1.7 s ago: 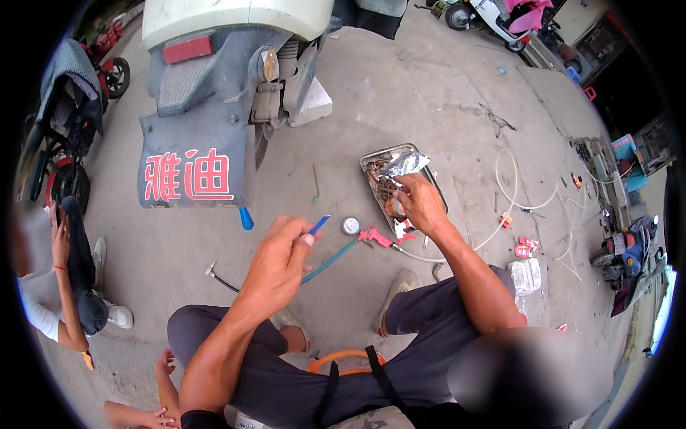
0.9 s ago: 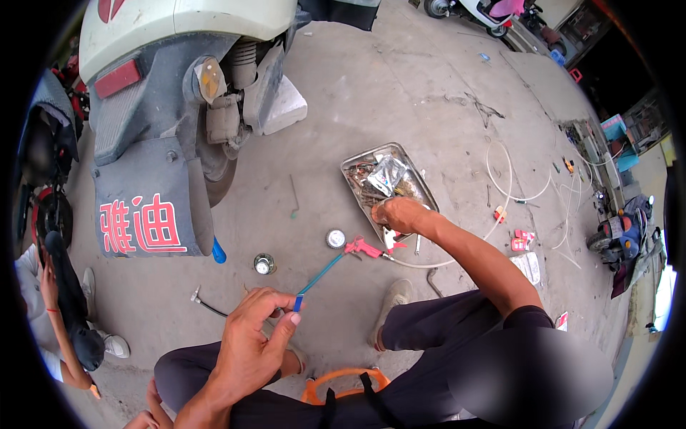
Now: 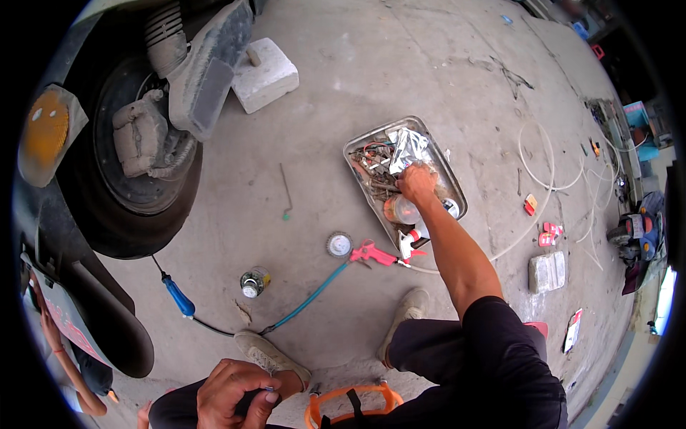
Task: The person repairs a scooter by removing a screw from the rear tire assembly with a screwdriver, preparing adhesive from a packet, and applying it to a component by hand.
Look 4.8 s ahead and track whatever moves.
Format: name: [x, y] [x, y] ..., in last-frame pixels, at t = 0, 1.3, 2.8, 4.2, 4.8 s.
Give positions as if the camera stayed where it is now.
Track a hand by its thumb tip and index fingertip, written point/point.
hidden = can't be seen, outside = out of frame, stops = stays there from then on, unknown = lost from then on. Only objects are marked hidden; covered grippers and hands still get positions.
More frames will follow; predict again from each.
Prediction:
blue-handled tire plug insertion tool: hidden [410, 389] [359, 382] [407, 389] [390, 383]
tire repair plug strip: [269, 388] [306, 403] [202, 340] [336, 386] [316, 382]
left hand: [271, 394]/[272, 388] [356, 428]/[334, 398] [260, 356]/[262, 354] [321, 393]/[312, 386] [306, 394]/[297, 389]
right hand: [403, 179]/[403, 179] [385, 391]/[396, 382] [338, 390]/[352, 390] [363, 378]/[366, 374] [358, 351]/[354, 356]

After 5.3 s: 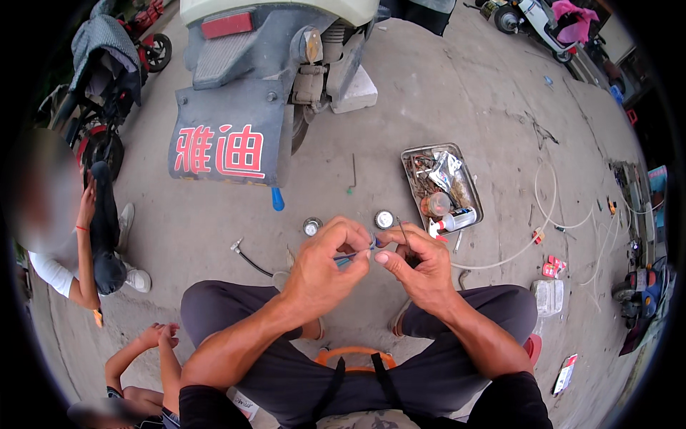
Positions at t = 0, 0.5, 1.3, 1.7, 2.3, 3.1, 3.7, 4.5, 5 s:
blue-handled tire plug insertion tool: [411, 255] [429, 250] [429, 255] [420, 267] [417, 267] [409, 273] [410, 276] [362, 318] [409, 270]
tire repair plug strip: [358, 252] [350, 253] [350, 241] [370, 245] [348, 239] [356, 228] [328, 237] [329, 204] [352, 221]
blue and white backing film: hidden [404, 223] [379, 255] [376, 245] hidden hidden [286, 225] stops
left hand: [367, 255]/[362, 247] [353, 252]/[350, 245] [344, 248]/[354, 241] [359, 250]/[364, 243] [353, 239]/[352, 232] [350, 236]/[347, 230] [346, 239]/[354, 238] [324, 196]/[326, 197] [343, 222]/[345, 224]
right hand: [383, 254]/[384, 238] [419, 216]/[416, 222] [403, 241]/[402, 232] [383, 267]/[386, 241] [383, 265]/[390, 259] [397, 247]/[386, 263] [399, 243]/[379, 256] [344, 286]/[336, 309] [392, 236]/[380, 241]

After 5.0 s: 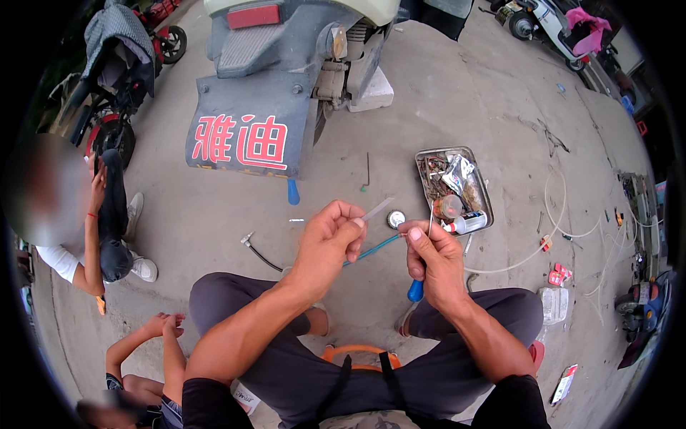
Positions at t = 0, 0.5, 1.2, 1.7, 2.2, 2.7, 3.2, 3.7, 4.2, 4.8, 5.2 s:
blue-handled tire plug insertion tool: [421, 268] [427, 260] [409, 271] [396, 274] [368, 308] [377, 316] [369, 323] [384, 329] [416, 285] [405, 284] [403, 282]
tire repair plug strip: [367, 217] [380, 240] [373, 239] [357, 228] [326, 184] [373, 227] [364, 221] [357, 227] [380, 235] [382, 241] [382, 243]
left hand: [358, 217]/[360, 220] [377, 241]/[376, 227] [378, 243]/[374, 241] [372, 229]/[368, 228] [343, 184]/[341, 186] [372, 207]/[373, 211] [365, 203]/[367, 208] [376, 216]/[372, 215] [382, 236]/[378, 237] [382, 239]/[381, 238] [379, 241]/[377, 242]
right hand: [406, 234]/[394, 238] [413, 225]/[410, 229] [407, 240]/[384, 254] [387, 254]/[373, 271] [357, 296]/[349, 302] [357, 292]/[353, 318] [346, 305]/[349, 320] [356, 292]/[356, 311] [409, 246]/[389, 258] [394, 252]/[379, 261] [391, 255]/[377, 259]

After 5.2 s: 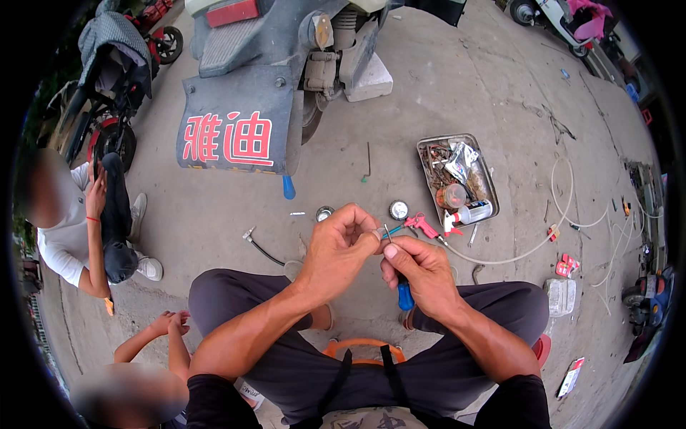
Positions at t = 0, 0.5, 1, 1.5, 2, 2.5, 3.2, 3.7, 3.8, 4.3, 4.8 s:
blue-handled tire plug insertion tool: [401, 278] [400, 277] [411, 257] [418, 255] [423, 265] [410, 265] [421, 263] [429, 261] [435, 258] [408, 276] [407, 268]
tire repair plug strip: [378, 237] [381, 238] [387, 235] [389, 239] [381, 248] [376, 252] [392, 242] [412, 223] [420, 209] [397, 224] [408, 243]
left hand: [375, 235]/[373, 237] [379, 237]/[376, 237] [386, 236]/[385, 232] [386, 240]/[386, 234] [375, 246]/[378, 248] [384, 230]/[385, 227] [384, 254]/[385, 237] [375, 259]/[373, 256] [367, 275]/[367, 272] [387, 253]/[382, 236] [395, 248]/[384, 243]
right hand: [388, 249]/[374, 254] [387, 250]/[375, 254] [395, 241]/[385, 254] [395, 242]/[392, 262] [385, 256]/[394, 266] [378, 257]/[388, 276] [396, 230]/[396, 265] [430, 206]/[423, 240] [440, 201]/[432, 233] [410, 216]/[419, 258] [409, 222]/[400, 257]

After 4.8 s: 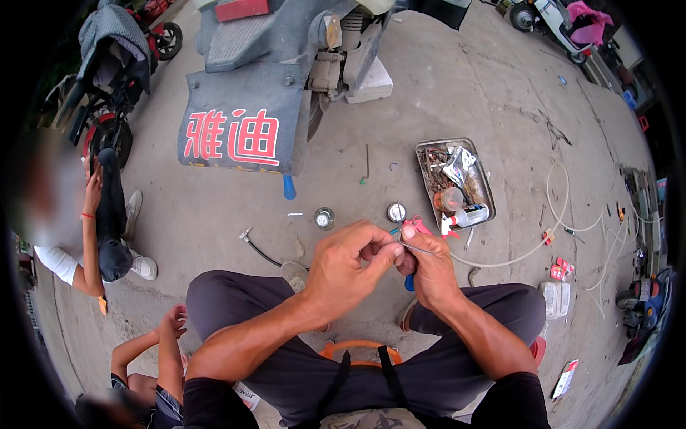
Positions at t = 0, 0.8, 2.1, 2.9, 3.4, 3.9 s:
blue-handled tire plug insertion tool: [408, 270] [412, 268] [388, 239] [406, 236] [395, 238] [385, 240]
tire repair plug strip: [409, 246] [409, 215] [374, 180] [387, 192] [367, 195] [354, 197]
glue can cap with brush: [323, 220] [323, 220] [323, 220] [317, 215] [313, 220] [302, 238]
left hand: [397, 250]/[387, 245] [340, 236]/[342, 229] [335, 202]/[332, 196] [322, 226]/[319, 211] [314, 232]/[316, 217] [304, 249]/[301, 235]
right hand: [411, 224]/[401, 259] [403, 230]/[388, 250] [381, 260]/[377, 256] [410, 251]/[409, 245] [400, 252]/[397, 243] [391, 254]/[388, 246]

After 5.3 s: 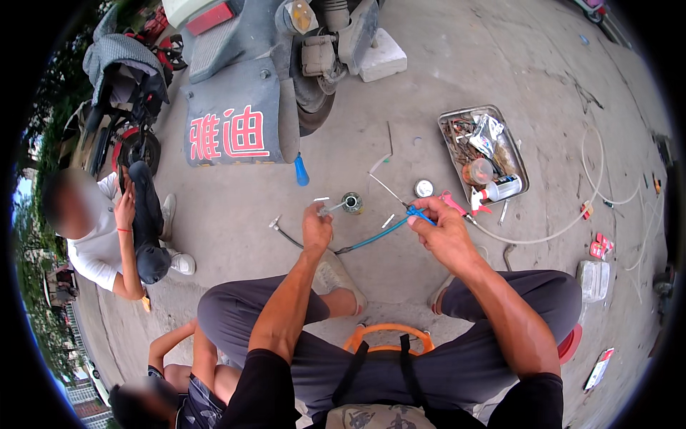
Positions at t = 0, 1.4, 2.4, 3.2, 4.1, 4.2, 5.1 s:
blue-handled tire plug insertion tool: [407, 207] [410, 210] [411, 220] [425, 213] [429, 215] [429, 215] [425, 219]
tire repair plug strip: [377, 165] [359, 181] [354, 211] [366, 191] [370, 191] [371, 191] [360, 208]
left hand: [329, 216]/[321, 204] [312, 222]/[305, 199] [314, 216]/[308, 191] [309, 214]/[310, 192] [312, 221]/[303, 195] stops
right hand: [411, 220]/[411, 212] [419, 221]/[413, 215] [422, 229]/[417, 218] [439, 216]/[427, 217] [445, 213]/[430, 224] [445, 213]/[430, 224] [436, 229]/[431, 220]

